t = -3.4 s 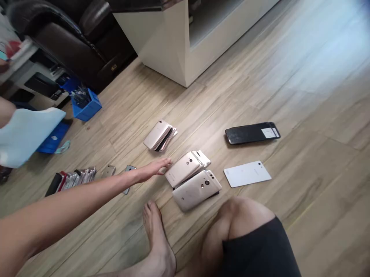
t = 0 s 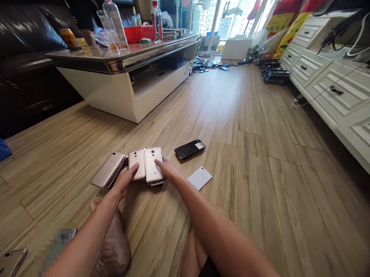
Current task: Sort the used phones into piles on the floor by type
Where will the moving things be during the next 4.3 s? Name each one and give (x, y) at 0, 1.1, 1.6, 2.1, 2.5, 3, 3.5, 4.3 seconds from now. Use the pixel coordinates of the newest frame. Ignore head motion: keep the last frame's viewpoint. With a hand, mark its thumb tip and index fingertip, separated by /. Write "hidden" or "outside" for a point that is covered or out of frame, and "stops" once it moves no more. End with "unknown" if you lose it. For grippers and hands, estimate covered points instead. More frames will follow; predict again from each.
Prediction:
white phone back cover: (199, 178) (211, 177) (173, 209) (117, 256) (98, 267) (94, 263) (115, 250) (120, 246)
black tablet: (190, 149) (190, 149) (190, 149) (190, 149) (190, 149) (190, 149) (189, 150) (198, 179)
left hand: (141, 162)/(142, 164) (114, 212)/(105, 216) unknown
right hand: (157, 159)/(160, 161) (218, 181)/(210, 183) unknown

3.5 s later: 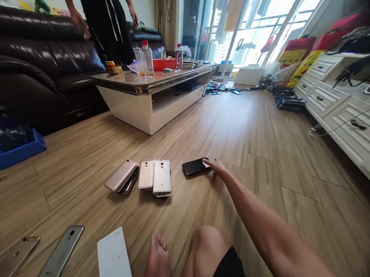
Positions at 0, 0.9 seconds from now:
black tablet: (197, 167) (203, 199)
left hand: (155, 234)/(153, 246) (113, 271)/(108, 264)
right hand: (201, 159)/(209, 159) (207, 206)/(205, 190)

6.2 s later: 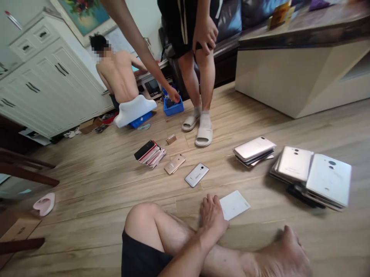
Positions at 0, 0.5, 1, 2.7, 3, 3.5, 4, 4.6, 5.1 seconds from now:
white phone back cover: (234, 205) (230, 204) (227, 201) hidden (254, 144) stops
gold phone backs: (175, 163) (175, 163) (175, 163) (175, 163) (175, 163) (178, 163) (197, 173) (209, 182) (199, 176)
silver phone back: (197, 175) (197, 175) (197, 175) (197, 175) (197, 175) (196, 176) (201, 190) (219, 199) (230, 197)
left hand: (226, 225)/(219, 201) (226, 212)/(223, 200) (211, 191)/(212, 192) (224, 202)/(223, 203) (223, 212)/(228, 211) (175, 172)/(170, 159) (192, 184)/(191, 170) (201, 186)/(200, 181) (196, 177)/(194, 177)

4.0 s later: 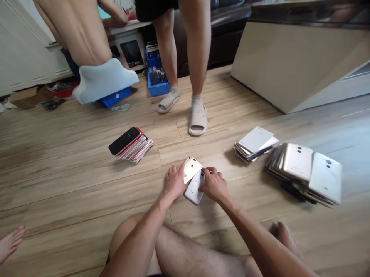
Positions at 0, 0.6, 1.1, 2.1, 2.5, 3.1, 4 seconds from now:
gold phone backs: (191, 169) (206, 180) (198, 174) (199, 172) (206, 175) (263, 178) outside
silver phone back: (196, 189) (215, 198) (227, 195) (224, 176) (224, 176) (224, 176) (227, 175)
left hand: (185, 182)/(184, 165) (196, 184)/(194, 178) (193, 176)/(189, 174) (191, 178)/(191, 179) (193, 179)/(190, 173) (211, 185)/(205, 177) (236, 181)/(221, 165)
right hand: (202, 187)/(203, 171) (215, 196)/(226, 184) (234, 188)/(230, 187) (204, 179)/(203, 177) (200, 185)/(203, 178) unknown

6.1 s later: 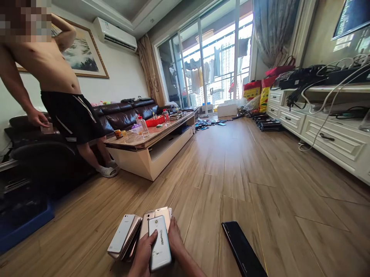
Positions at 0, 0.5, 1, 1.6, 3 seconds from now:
silver phone back: (160, 242) (159, 244) (153, 256) (142, 267) (154, 250)
left hand: (160, 229)/(159, 234) (158, 232)/(157, 237) (150, 243)/(150, 240) (138, 255)/(138, 250) (144, 272)/outside

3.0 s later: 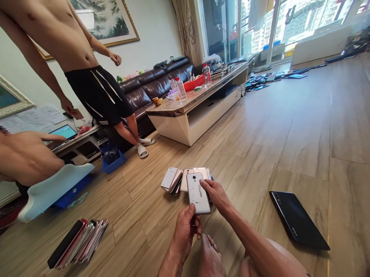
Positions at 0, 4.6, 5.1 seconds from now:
silver phone back: (198, 192) (208, 180) (217, 175)
left hand: (193, 202)/(198, 214) (218, 276)/(213, 242) unknown
right hand: (199, 180)/(202, 190) (212, 173)/(212, 178) (222, 170)/(221, 172)

